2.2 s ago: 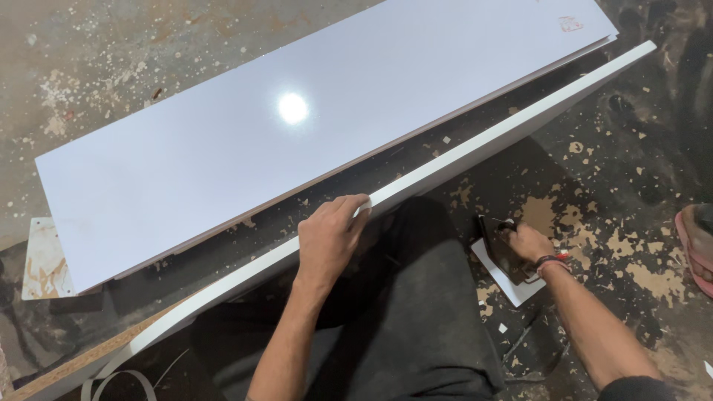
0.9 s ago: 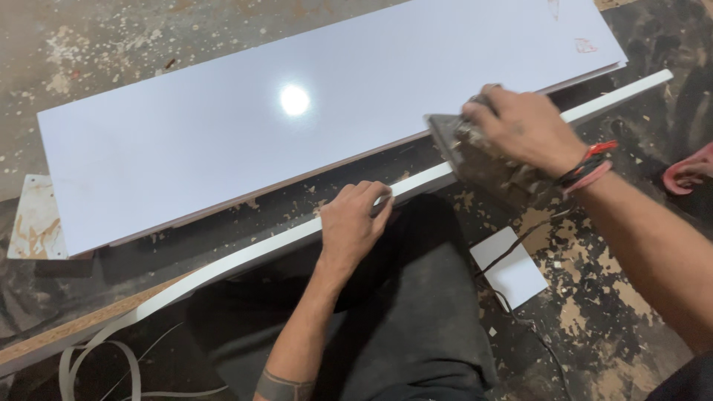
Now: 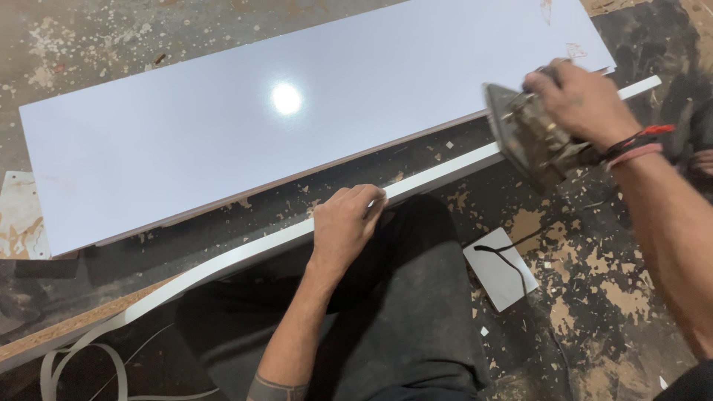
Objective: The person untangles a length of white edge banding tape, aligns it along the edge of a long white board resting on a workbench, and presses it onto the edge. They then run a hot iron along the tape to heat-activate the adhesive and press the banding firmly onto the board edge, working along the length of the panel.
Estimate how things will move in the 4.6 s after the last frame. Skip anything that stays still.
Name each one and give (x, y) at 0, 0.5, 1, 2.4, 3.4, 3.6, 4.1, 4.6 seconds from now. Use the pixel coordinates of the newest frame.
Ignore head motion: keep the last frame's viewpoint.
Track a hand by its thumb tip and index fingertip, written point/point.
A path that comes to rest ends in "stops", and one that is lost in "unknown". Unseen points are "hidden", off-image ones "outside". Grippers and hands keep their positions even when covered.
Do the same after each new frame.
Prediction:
old metal clothes iron: (536, 134) (410, 188) (479, 152) (371, 202) (432, 177) (340, 214) (456, 163) (548, 126)
white edge banding tape: (296, 232) (259, 249) (247, 251) (215, 265) (299, 229) stops
left hand: (385, 199)/(377, 199) (348, 215)/(343, 214) (334, 221)/(327, 220) (306, 233)/(300, 229) (292, 240)/(286, 237) (293, 241)/(284, 237) stops
right hand: (527, 78)/(539, 79) (376, 142)/(405, 141) (464, 108)/(471, 104) (340, 168)/(358, 152) (414, 138)/(422, 134) (314, 188)/(331, 168) (435, 127)/(446, 115) (538, 78)/(555, 72)

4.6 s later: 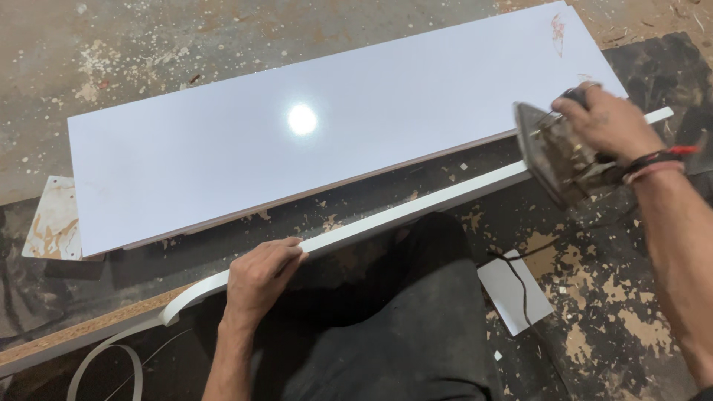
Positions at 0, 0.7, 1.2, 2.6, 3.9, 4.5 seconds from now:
old metal clothes iron: (563, 151) (345, 233) (513, 172) (452, 199) (506, 294) (522, 279)
white edge banding tape: (314, 243) (307, 243) (308, 244) (302, 247) (274, 256) (297, 257)
left hand: (302, 254)/(296, 250) (301, 254)/(292, 250) (299, 255)/(289, 253) (291, 259)/(282, 256) (246, 274)/(234, 270) (279, 271)/(271, 266)
right hand: (552, 105)/(569, 100) (313, 221)/(320, 184) (499, 132)/(507, 124) (431, 162)/(442, 150) (502, 271)/(514, 274) (474, 153)/(473, 149)

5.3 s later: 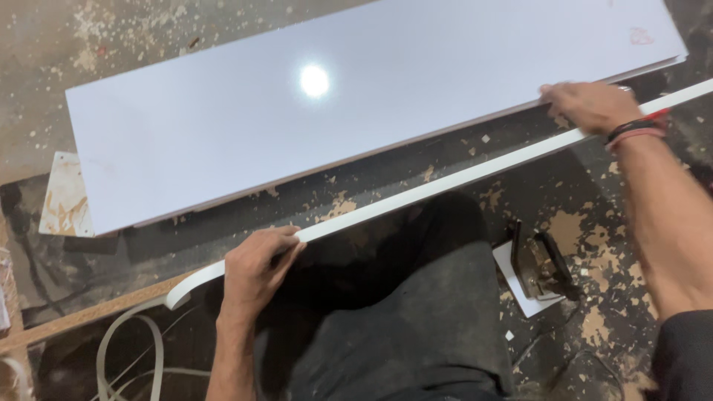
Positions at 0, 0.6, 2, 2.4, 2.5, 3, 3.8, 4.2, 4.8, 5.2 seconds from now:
old metal clothes iron: (541, 265) (541, 265) (541, 265) (541, 265) (541, 265) (541, 265) (521, 263) (581, 241) (608, 131) (534, 144)
long white laminated particle board: (351, 223) (349, 224) (382, 198) (377, 198) (377, 196) (414, 193) (424, 192) (425, 188) (422, 184) (414, 189)
white edge banding tape: (312, 233) (303, 234) (307, 212) (273, 214) (280, 212) (341, 208) (349, 216) (348, 206) (355, 204) (358, 199)
left hand: (302, 245)/(293, 241) (290, 248)/(282, 242) (237, 261)/(219, 247) (128, 274)/(124, 261) (134, 268)/(128, 252) (232, 250)/(215, 213) (431, 194)/(428, 176) (433, 183)/(423, 170) (441, 178)/(431, 168) (443, 176)/(434, 164)
right hand: (544, 85)/(546, 98) (362, 204)/(349, 166) (406, 183)/(403, 162) unknown

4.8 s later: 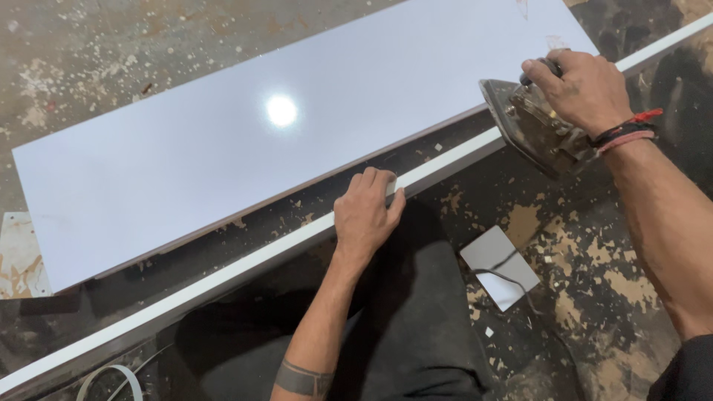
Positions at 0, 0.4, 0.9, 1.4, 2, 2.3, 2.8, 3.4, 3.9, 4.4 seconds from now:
old metal clothes iron: (538, 126) (476, 145) (431, 165) (537, 99) (413, 168) (348, 199) (496, 124) (440, 153) (378, 178) (552, 94)
long white laminated particle board: (384, 196) (377, 201) (375, 203) (371, 200) (368, 202) (365, 205) (364, 204) (360, 204) (357, 206) (363, 200)
white edge banding tape: (323, 224) (325, 219) (308, 224) (300, 223) (286, 229) (312, 216) (311, 216) (306, 218) (296, 222) (300, 221)
left hand: (402, 188)/(391, 180) (402, 185)/(392, 175) (387, 195)/(376, 184) (381, 190)/(369, 182) (363, 200)/(351, 188) (313, 224)/(299, 211) (304, 227)/(292, 216) (295, 231)/(284, 221) (287, 236)/(275, 223) (288, 236)/(276, 223)
right hand: (524, 65)/(540, 70) (455, 91)/(475, 97) (401, 122)/(426, 116) (518, 40)/(538, 47) (382, 122)/(407, 118) (313, 164)/(342, 149) (478, 73)/(488, 68) (422, 110)/(433, 104) (364, 143)/(373, 133) (539, 30)/(563, 27)

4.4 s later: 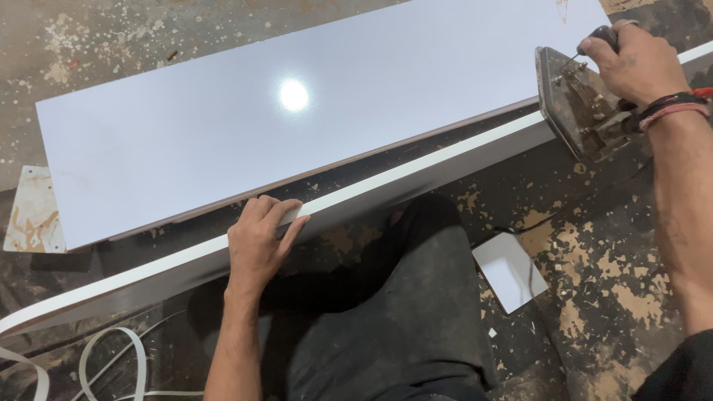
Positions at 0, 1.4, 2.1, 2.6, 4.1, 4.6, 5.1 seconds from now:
old metal clothes iron: (586, 102) (470, 145) (473, 148) (419, 167) (535, 125) (456, 165) (600, 107)
left hand: (306, 217)/(296, 203) (310, 210)/(300, 197) (297, 225)/(290, 210) (305, 219)/(298, 204) (265, 237)/(255, 223) stops
right hand: (579, 36)/(603, 37) (449, 103)/(475, 94) (455, 104)/(483, 97) (392, 133)/(415, 121) (523, 74)/(546, 68) (444, 128)/(457, 115) (586, 46)/(618, 53)

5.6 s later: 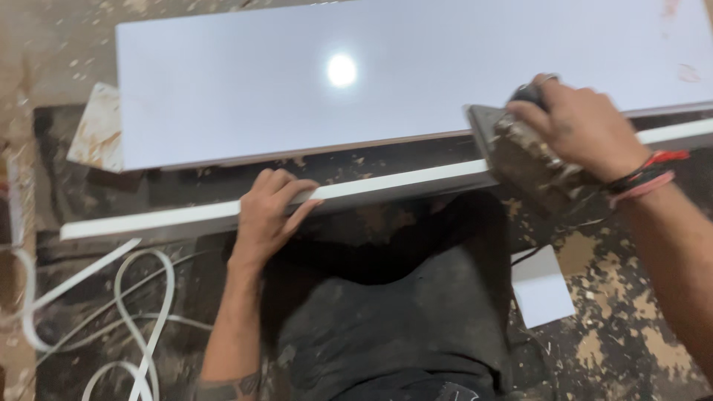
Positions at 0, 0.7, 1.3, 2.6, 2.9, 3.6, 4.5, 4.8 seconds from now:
old metal clothes iron: (524, 159) (404, 171) (401, 174) (397, 175) (398, 175) (583, 145) (404, 180) (576, 149)
white edge banding tape: (351, 187) (350, 177) (343, 178) (342, 180) (343, 179) (338, 181) (334, 184) (338, 187)
left hand: (317, 201)/(308, 187) (338, 186)/(329, 178) (335, 186)/(323, 182) (335, 187)/(326, 182) (334, 188)/(326, 183) (314, 189)/(305, 187) (297, 197)/(286, 193) (294, 200)/(282, 197)
right hand: (512, 106)/(532, 101) (377, 131)/(400, 117) (377, 138)/(394, 125) (374, 141)/(392, 119) (375, 142)/(393, 122) (577, 97)/(605, 94) (389, 151)/(398, 120) (576, 92)/(606, 85)

